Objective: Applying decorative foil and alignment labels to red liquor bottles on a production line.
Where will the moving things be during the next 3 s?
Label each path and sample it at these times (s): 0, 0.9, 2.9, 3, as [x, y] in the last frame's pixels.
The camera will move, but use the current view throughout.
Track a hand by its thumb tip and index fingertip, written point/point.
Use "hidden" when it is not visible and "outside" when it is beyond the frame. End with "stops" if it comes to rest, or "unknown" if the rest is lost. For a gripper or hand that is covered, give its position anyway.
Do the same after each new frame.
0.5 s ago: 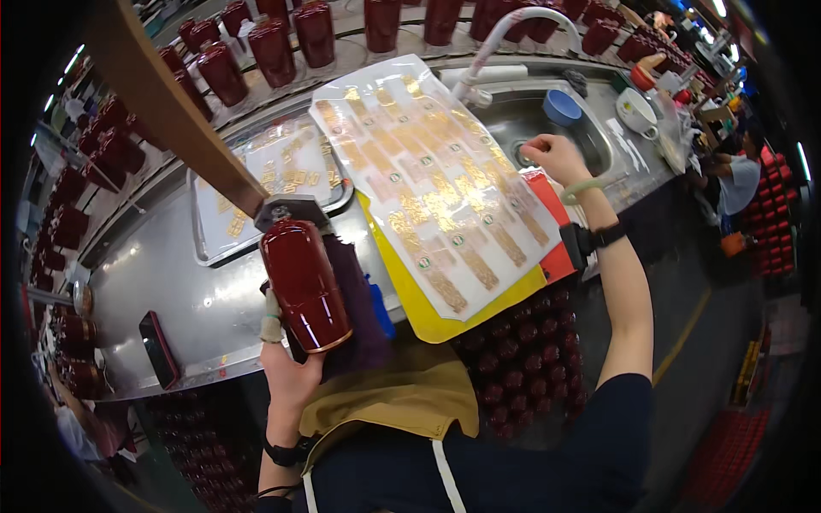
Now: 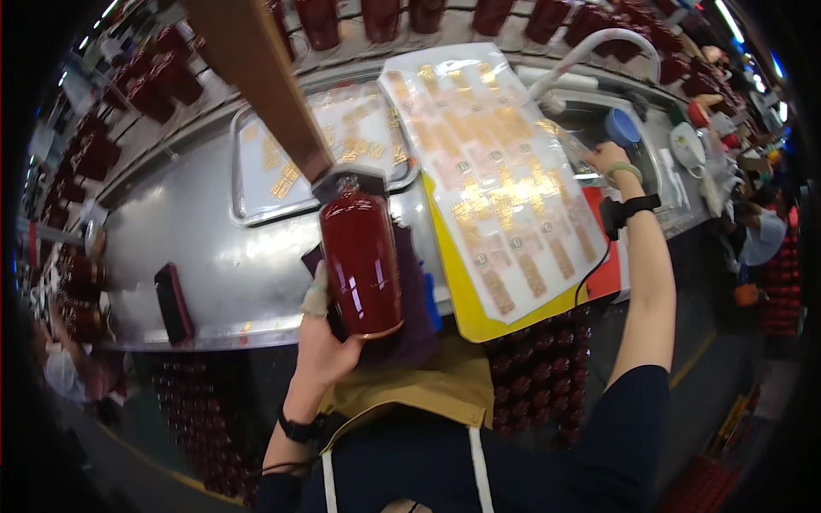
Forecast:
gold foil label strip with green emblem: [568, 142] [481, 250] [380, 285] [380, 285]
left hand: [366, 322]/[326, 263] [385, 318]/[335, 259] [343, 290]/[336, 255] [343, 290]/[336, 255]
right hand: [585, 158]/[595, 157] [511, 233]/[520, 247] [414, 275]/[419, 279] [414, 275]/[419, 279]

